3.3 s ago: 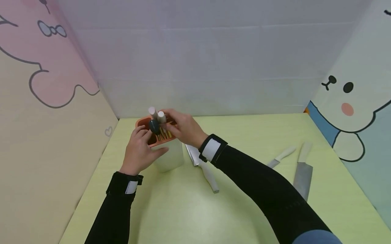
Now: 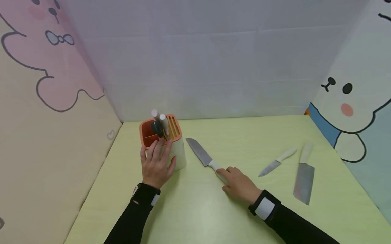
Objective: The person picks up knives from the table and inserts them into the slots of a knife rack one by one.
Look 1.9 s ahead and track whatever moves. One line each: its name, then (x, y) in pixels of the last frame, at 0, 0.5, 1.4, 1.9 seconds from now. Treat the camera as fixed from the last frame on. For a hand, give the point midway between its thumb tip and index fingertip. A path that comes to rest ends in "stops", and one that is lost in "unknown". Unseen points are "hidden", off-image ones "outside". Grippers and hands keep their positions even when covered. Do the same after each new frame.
santoku knife with silver-capped white handle: (210, 162) (216, 164) (215, 157) (216, 147)
right hand: (219, 180) (228, 180) (229, 169) (234, 149)

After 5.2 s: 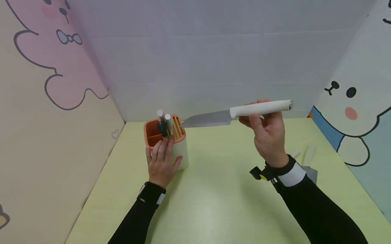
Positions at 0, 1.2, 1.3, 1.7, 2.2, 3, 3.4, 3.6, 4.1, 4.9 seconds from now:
santoku knife with silver-capped white handle: (231, 115) (197, 114) (193, 115) (179, 116) (176, 117) (175, 122) (176, 125) stops
right hand: (253, 109) (206, 108) (200, 108) (179, 113) (175, 115) (174, 123) (173, 125) (172, 126) (172, 126) (189, 127)

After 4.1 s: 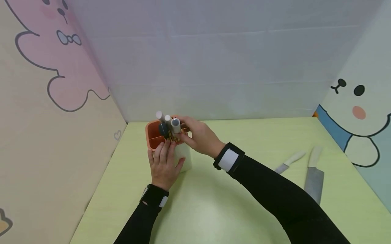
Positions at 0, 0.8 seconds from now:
right hand: (175, 127) (192, 128)

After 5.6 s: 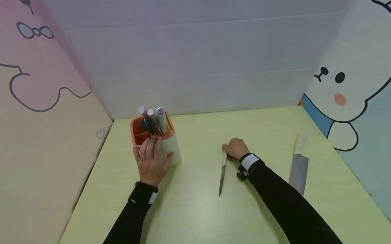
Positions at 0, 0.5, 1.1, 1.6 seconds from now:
small cream-handled paring knife: (224, 166) (226, 167) (225, 167) (227, 150)
right hand: (226, 150) (228, 146) (229, 150) (232, 137)

